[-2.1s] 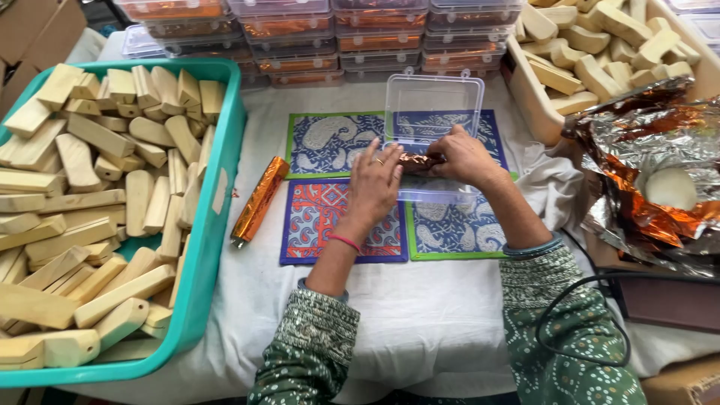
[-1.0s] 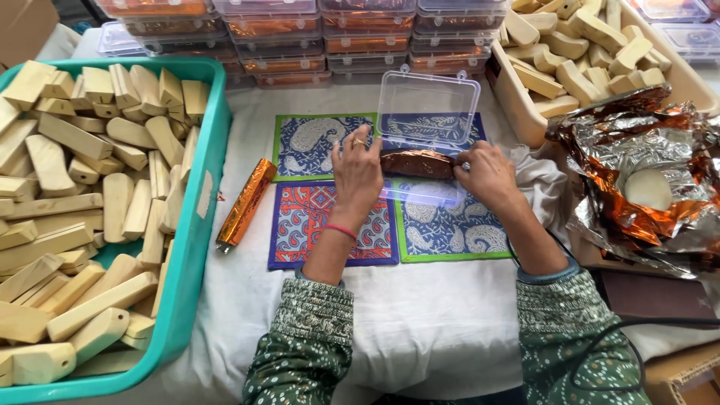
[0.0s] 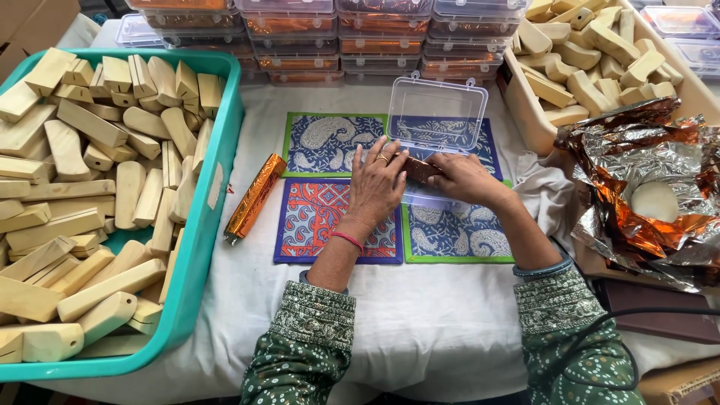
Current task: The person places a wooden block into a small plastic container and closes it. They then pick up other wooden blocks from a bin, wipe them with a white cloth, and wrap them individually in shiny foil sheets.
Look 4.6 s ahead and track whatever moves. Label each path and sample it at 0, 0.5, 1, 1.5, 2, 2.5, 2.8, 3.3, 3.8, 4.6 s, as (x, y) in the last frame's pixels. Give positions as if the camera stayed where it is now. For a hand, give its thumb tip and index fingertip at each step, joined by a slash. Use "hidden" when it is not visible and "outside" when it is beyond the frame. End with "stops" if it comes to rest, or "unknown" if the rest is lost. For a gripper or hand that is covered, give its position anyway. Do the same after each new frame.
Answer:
orange foil-wrapped block: (257, 197) (257, 197) (257, 197) (257, 197) (257, 197) (257, 197) (259, 200) (384, 166) (428, 138) (417, 187)
left hand: (404, 174)/(406, 153) (403, 176)/(404, 157) (405, 176)/(400, 154) (407, 171)/(391, 149) (402, 170)/(391, 155) (394, 166)/(376, 136) (399, 167)/(380, 134) (393, 178)/(394, 168) (381, 167)/(379, 141) (382, 172)/(393, 166)
right hand: (431, 181)/(432, 165) (442, 179)/(442, 158) (448, 178)/(445, 159) (462, 178)/(460, 163) (462, 175)/(463, 168) (274, 202)/(248, 195) (259, 201)/(244, 198) (394, 170)/(372, 152) (425, 143)/(432, 135) (415, 195)/(410, 174)

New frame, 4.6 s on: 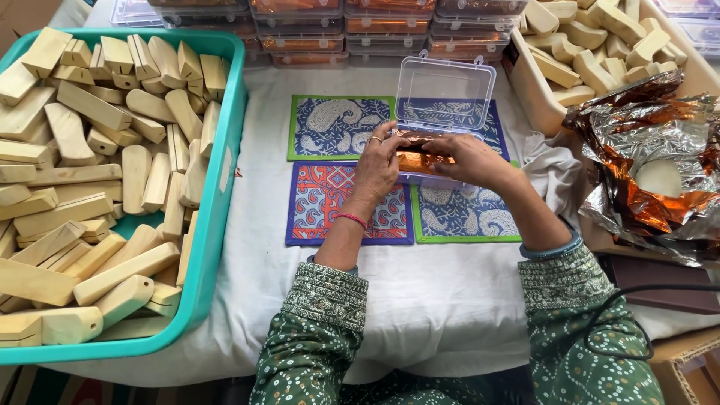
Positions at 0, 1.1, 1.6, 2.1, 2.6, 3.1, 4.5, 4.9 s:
clear plastic container with hinged lid: (441, 126) (443, 128) (441, 128) (430, 131) (427, 150) (427, 149) (424, 148) (409, 140)
brown foil-wrapped block: (425, 139) (441, 144) (436, 140) (436, 140) (431, 141) (430, 138) (426, 140) (415, 130)
orange foil-wrapped block: (433, 164) (442, 166) (438, 162) (438, 162) (430, 160) (430, 159) (426, 157) (409, 148)
left hand: (395, 150)/(407, 145) (408, 151)/(401, 135) (403, 144)/(395, 123) (357, 118)/(362, 111) (384, 142)/(385, 123) (391, 153)/(384, 126) (387, 151)/(377, 145) (370, 140)/(365, 127)
right hand: (429, 173)/(424, 152) (465, 157)/(467, 146) (469, 150)/(472, 138) (493, 114)/(480, 103) (458, 142)/(461, 128) (456, 144)/(459, 131) (463, 141)/(463, 150) (449, 144)/(449, 139)

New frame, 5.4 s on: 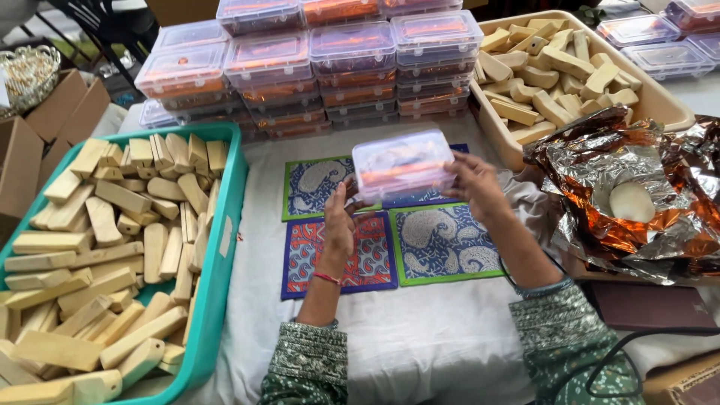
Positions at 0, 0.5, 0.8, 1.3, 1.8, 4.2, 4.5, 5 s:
clear plastic container with hinged lid: (403, 165) (455, 11) (442, 12) (435, 13) (430, 10) hidden hidden hidden
orange foil-wrapped block: (403, 174) (453, 24) (441, 22) (432, 22) (432, 21) hidden hidden hidden
white cloth: (529, 208) (529, 208) (529, 208) (529, 208) (529, 208) (529, 208) (529, 208) (466, 198)
left hand: (345, 185)/(356, 176) (371, 206)/(377, 203) (372, 212)/(376, 207) (373, 213)/(376, 208) (373, 211)/(376, 207) (378, 218)/(378, 210) (381, 218)/(379, 209) (282, 133)/(269, 121)
right hand: (448, 165)/(443, 156) (501, 4)/(503, 11) outside/(484, 13) (473, 7)/(475, 9) (492, 27)/(490, 37) outside (463, 214)/(483, 189) (480, 184)/(483, 176)

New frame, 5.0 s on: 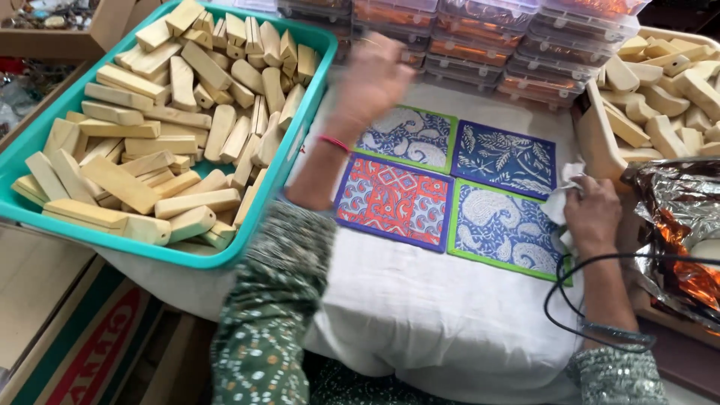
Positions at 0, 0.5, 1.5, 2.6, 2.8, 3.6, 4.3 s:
white cloth: (564, 197) (555, 182) (558, 188) (556, 195) (580, 188) (499, 148) (483, 182)
pale wooden block: hidden hidden hidden (361, 43) (476, 132) (477, 168) (473, 158)
left hand: (408, 68)/(398, 52) (283, 74)/(278, 43) (298, 44)/(274, 49) (336, 55)/(329, 42) (459, 141)/(460, 129) (482, 173)/(474, 153) (460, 146)/(485, 144)
right hand: (569, 190)/(574, 183) (543, 201)/(547, 187) (541, 207)/(548, 197) (549, 209)/(546, 196) (574, 187)/(573, 175) (507, 159)/(507, 148) (471, 179)/(489, 166)

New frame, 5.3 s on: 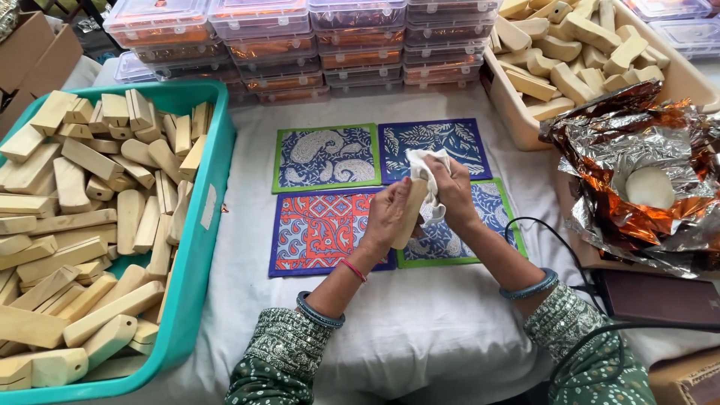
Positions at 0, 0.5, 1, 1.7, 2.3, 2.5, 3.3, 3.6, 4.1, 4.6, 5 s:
white cloth: (431, 174) (366, 217) (425, 174) (394, 188) (404, 193) (399, 191) (392, 186) (431, 165) (380, 197) (412, 173) (382, 208)
pale wooden block: (408, 213) (358, 174) (421, 219) (415, 170) (391, 160) (387, 163) (411, 189) (420, 198) (367, 171) (406, 226) (352, 185)
left hand: (403, 180)/(419, 198) (339, 163)/(356, 165) (426, 191)/(431, 205) (366, 174)/(406, 170) (383, 184)/(386, 170) (375, 176)/(383, 164) (371, 178)/(408, 175) (436, 203)/(428, 193) (353, 163)/(373, 161) (390, 183)/(411, 181) (325, 165)/(353, 168)
right hand: (426, 161)/(418, 168) (380, 227)/(366, 196) (422, 169)/(426, 171) (405, 197)/(400, 176) (402, 192)/(400, 188) (400, 203)/(404, 182) (393, 201)/(395, 174) (432, 164)/(423, 170) (376, 217)/(388, 182) (411, 177)/(414, 164) (375, 221)/(379, 207)

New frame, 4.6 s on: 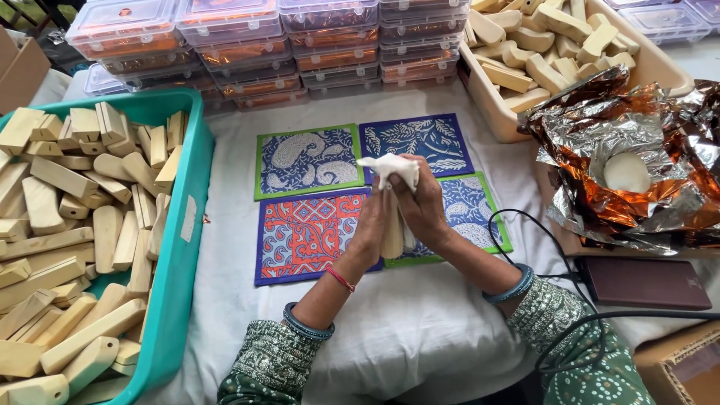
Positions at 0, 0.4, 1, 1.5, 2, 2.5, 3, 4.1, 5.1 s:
white cloth: (394, 171) (365, 208) (360, 207) (417, 151) (351, 213) (401, 160) (357, 215) (429, 156) (399, 198)
pale wooden block: (391, 225) (335, 186) (358, 173) (400, 204) (353, 176) (384, 208) (331, 180) (406, 171) (377, 171)
left hand: (373, 183)/(395, 180) (306, 168)/(336, 169) (343, 172)/(363, 167) (415, 197)/(405, 173) (339, 173)/(356, 173) (370, 178)/(396, 190) (310, 168)/(322, 156) (406, 198)/(400, 190) (386, 176)/(379, 165)
right hand: (393, 176)/(396, 162) (359, 221)/(363, 207) (369, 219)/(368, 191) (414, 161)/(408, 154) (364, 231)/(354, 200) (398, 165)/(390, 163) (357, 232)/(356, 194) (422, 165)/(418, 156) (398, 181)/(386, 179)

